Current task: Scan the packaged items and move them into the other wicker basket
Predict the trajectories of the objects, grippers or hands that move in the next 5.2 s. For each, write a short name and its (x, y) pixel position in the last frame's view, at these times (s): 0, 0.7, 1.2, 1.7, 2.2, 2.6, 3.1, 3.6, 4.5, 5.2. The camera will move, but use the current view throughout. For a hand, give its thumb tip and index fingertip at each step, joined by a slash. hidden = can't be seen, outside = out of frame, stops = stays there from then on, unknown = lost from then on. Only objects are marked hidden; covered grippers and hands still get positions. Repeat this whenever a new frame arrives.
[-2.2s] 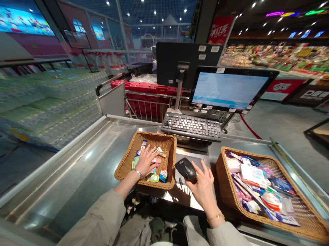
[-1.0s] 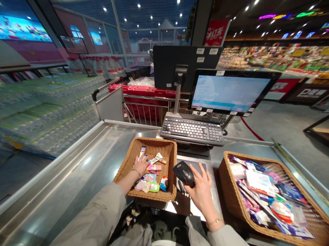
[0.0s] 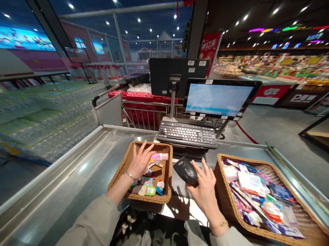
black handheld barcode scanner: (186, 171) (194, 173) (195, 173) (196, 174) (208, 176) (228, 182) (255, 187) (305, 207) hidden (210, 169)
pink candy pack: (159, 157) (176, 152) (178, 151) (178, 151) (189, 153) (206, 156) (224, 161) (245, 170) (262, 182) (262, 182)
left hand: (152, 160)/(155, 153) (166, 155)/(170, 147) (168, 154)/(173, 147) (169, 154)/(173, 147) (180, 155)/(184, 147) (197, 158)/(202, 150) (218, 161)/(223, 154) (237, 167)/(244, 163) (233, 170)/(232, 156) (177, 165)/(175, 153)
right hand: (191, 181)/(188, 174) (201, 183)/(196, 174) (202, 184)/(199, 176) (202, 184)/(199, 176) (215, 188)/(212, 176) (234, 193)/(233, 182) (251, 195)/(261, 186) (294, 210)/(307, 207) unknown

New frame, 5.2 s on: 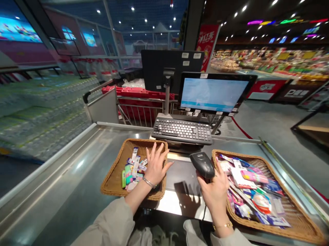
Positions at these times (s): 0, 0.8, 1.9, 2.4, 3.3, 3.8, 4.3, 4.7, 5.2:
black handheld barcode scanner: (203, 165) (173, 170) (170, 169) (172, 167) (176, 168) (178, 166) (177, 167) (181, 168) (189, 169)
white and purple snack bar: (136, 166) (136, 166) (136, 166) (136, 166) (147, 161) (150, 157) (155, 154) (162, 151) (173, 151)
left hand: (170, 162)/(169, 151) (146, 169)/(145, 158) (140, 169)/(136, 160) (141, 170)/(136, 162) (143, 165)/(143, 162) (144, 161)/(146, 157) (146, 158)/(148, 153) (151, 154)/(154, 149) (161, 152)/(165, 147)
right hand: (199, 173)/(203, 168) (174, 179)/(174, 173) (171, 176)/(171, 174) (172, 174)/(172, 171) (177, 174)/(177, 171) (179, 174)/(178, 168) (180, 177)/(179, 173) (185, 177)/(183, 173) (194, 179)/(192, 171)

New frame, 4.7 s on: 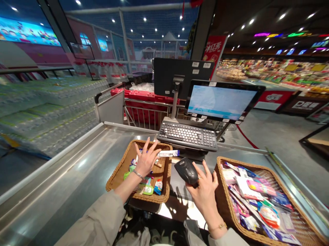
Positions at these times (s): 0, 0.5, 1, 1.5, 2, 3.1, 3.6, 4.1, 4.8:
black handheld barcode scanner: (187, 172) (196, 173) (202, 177) (204, 178) (219, 182) (285, 208) (321, 230) (274, 199) (197, 174)
white and purple snack bar: (168, 154) (179, 154) (184, 155) (186, 156) (196, 158) (236, 169) (238, 176) stops
left hand: (158, 156)/(160, 151) (168, 154)/(171, 150) (173, 155)/(176, 150) (176, 156)/(179, 151) (187, 158)/(190, 152) (231, 168)/(234, 163) (258, 171)/(262, 161) (224, 167)/(227, 160) (162, 166)/(164, 159)
right hand: (190, 181)/(189, 177) (200, 184)/(198, 175) (206, 188)/(204, 183) (208, 190)/(206, 182) (220, 193)/(221, 187) (278, 213)/(286, 211) (308, 231)/(316, 231) (265, 204)/(268, 204) (197, 183)/(198, 177)

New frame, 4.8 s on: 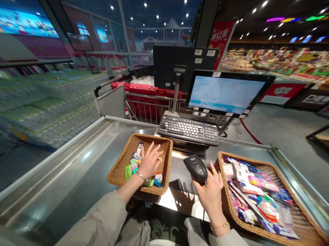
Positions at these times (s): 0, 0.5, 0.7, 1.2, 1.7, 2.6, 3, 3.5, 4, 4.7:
black handheld barcode scanner: (196, 168) (177, 170) (176, 170) (172, 169) (174, 166) (179, 167) (183, 168) (189, 167) (194, 168) (202, 172)
mint green and pink candy pack: (134, 166) (134, 166) (134, 166) (134, 166) (134, 166) (140, 164) (144, 161) (158, 152) (173, 151) (190, 153)
left hand: (161, 160)/(163, 153) (144, 168)/(146, 162) (141, 173)/(144, 166) (132, 175)/(138, 165) (135, 171)/(138, 165) (137, 169)/(139, 164) (139, 164)/(140, 161) (153, 154)/(155, 150) (168, 153)/(169, 148) (183, 156)/(183, 150)
right hand: (195, 177)/(197, 171) (177, 178)/(177, 172) (176, 178)/(176, 173) (172, 176)/(172, 172) (174, 174)/(174, 170) (180, 175)/(179, 171) (183, 177)/(183, 172) (189, 176)/(189, 169) (196, 177)/(197, 170) (206, 182)/(206, 175)

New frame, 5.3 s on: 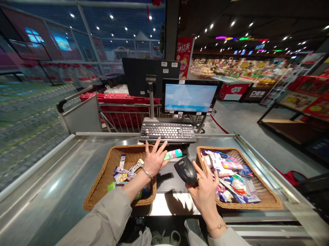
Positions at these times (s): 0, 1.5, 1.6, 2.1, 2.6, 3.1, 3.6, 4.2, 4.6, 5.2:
black handheld barcode scanner: (186, 171) (211, 171) (215, 171) (243, 176) (275, 187) (273, 185) (239, 171) (187, 169) (167, 173) (161, 176)
mint green and pink candy pack: (173, 154) (188, 154) (191, 154) (203, 159) (216, 169) (220, 186) stops
left hand: (168, 159)/(168, 153) (185, 158)/(184, 151) (187, 158)/(186, 151) (200, 161)/(199, 154) (215, 171)/(215, 162) (220, 174)/(220, 162) (199, 170)/(196, 157) (148, 168)/(145, 159) (130, 175)/(130, 166) (123, 183)/(126, 173)
right hand: (191, 180)/(189, 174) (211, 178)/(213, 172) (214, 178)/(217, 173) (235, 181)/(246, 176) (262, 189)/(271, 190) (262, 187)/(270, 188) (234, 177)/(238, 177) (187, 177)/(189, 169) (168, 182)/(169, 179) (162, 184)/(163, 183)

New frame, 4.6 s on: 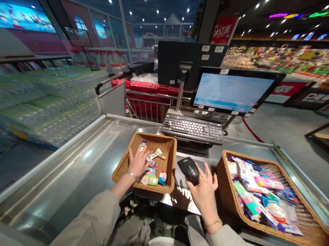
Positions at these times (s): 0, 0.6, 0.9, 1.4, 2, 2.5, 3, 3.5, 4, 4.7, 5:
black handheld barcode scanner: (189, 169) (181, 171) (180, 170) (181, 168) (182, 168) (183, 168) (185, 167) (192, 168) (201, 171) (209, 175) (210, 177)
flat teal striped packet: (150, 172) (150, 172) (150, 172) (150, 172) (150, 162) (151, 161) (157, 152) (171, 149) (187, 151) (199, 154) (200, 154)
left hand: (151, 161)/(152, 153) (142, 166)/(146, 158) (142, 169)/(146, 161) (141, 171)/(148, 166) (146, 163)/(150, 158) (146, 163)/(149, 158) (151, 156)/(153, 151) (164, 154)/(164, 147) (178, 154)/(178, 146) (187, 155)/(190, 147) (187, 155)/(191, 147)
right hand: (189, 178)/(190, 176) (182, 179)/(183, 178) (181, 178)/(181, 176) (181, 176)/(182, 174) (182, 175)/(182, 172) (183, 175)/(184, 172) (187, 175)/(187, 171) (196, 178)/(195, 176) (208, 181)/(206, 176) (216, 186)/(215, 182) (216, 187)/(216, 184)

